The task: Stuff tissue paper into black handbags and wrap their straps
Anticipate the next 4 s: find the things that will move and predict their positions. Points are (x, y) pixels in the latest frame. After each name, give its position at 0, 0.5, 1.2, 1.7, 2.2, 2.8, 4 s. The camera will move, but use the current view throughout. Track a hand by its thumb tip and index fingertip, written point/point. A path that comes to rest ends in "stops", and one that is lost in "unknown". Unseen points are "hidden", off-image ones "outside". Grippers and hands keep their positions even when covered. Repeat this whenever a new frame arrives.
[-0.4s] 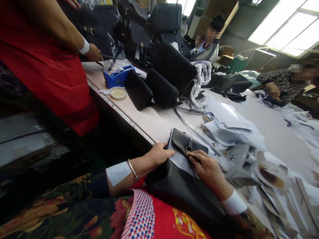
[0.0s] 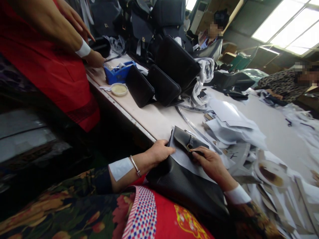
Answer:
black handbag with gold clasp: (186, 173) (186, 173) (185, 172) (186, 172) (186, 173) (184, 173) (180, 167)
left hand: (176, 152)/(177, 149) (176, 152)/(176, 150) (175, 152)/(175, 149) (175, 151)/(175, 149) (175, 151)/(176, 149) (174, 152)/(175, 150) (178, 144)/(175, 148)
right hand: (193, 153)/(189, 153) (194, 160)/(188, 157) (191, 159)/(185, 156) (192, 152)/(194, 157) (190, 154)/(188, 158) (187, 158)/(183, 158) (183, 168)/(183, 152)

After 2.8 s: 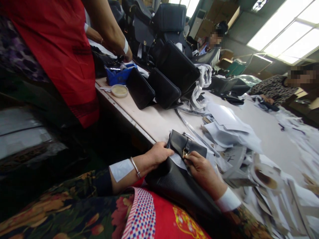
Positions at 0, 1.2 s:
black handbag with gold clasp: (183, 176) (180, 169)
left hand: (174, 154)/(175, 152) (178, 146)/(175, 150)
right hand: (186, 160)/(182, 161) (182, 170)/(182, 154)

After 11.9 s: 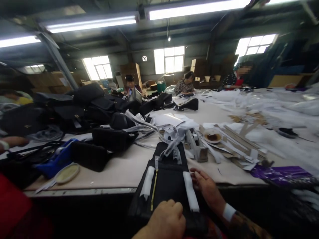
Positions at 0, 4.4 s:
black strap in translucent white wrap: (172, 141) (178, 186)
left hand: (182, 225)/(177, 226) (162, 161)/(162, 161)
right hand: (195, 172)/(190, 170) (233, 187)/(208, 177)

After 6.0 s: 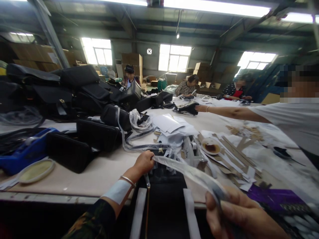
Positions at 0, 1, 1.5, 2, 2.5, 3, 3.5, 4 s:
black strap in translucent white wrap: (187, 171) (198, 145) (164, 178) (175, 170) (189, 169) (187, 163) (172, 160) (169, 151)
left hand: (154, 159)/(155, 161) (170, 152)/(167, 153) (162, 150)/(164, 151) (157, 149)/(159, 152) (154, 147)/(156, 147) (197, 172)/(194, 178) (182, 151)/(180, 155) (176, 150)/(176, 153)
right hand: (222, 207)/(209, 208) (220, 169)/(210, 166) (181, 151)/(170, 162) (169, 171)/(170, 174) unknown

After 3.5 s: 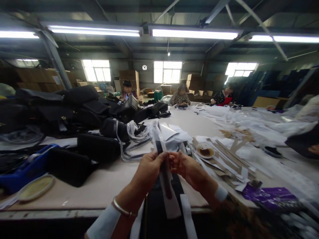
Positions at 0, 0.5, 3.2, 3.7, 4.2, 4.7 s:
black strap in translucent white wrap: (163, 163) (162, 156) (174, 167) (176, 172) (173, 175) (177, 159)
left hand: (170, 153)/(171, 158) (168, 154)/(168, 157) (152, 131)/(157, 126) (153, 136)/(156, 134) (163, 153)/(164, 155) (159, 163)/(162, 168)
right hand: (177, 151)/(167, 156) (167, 171)/(164, 181) unknown

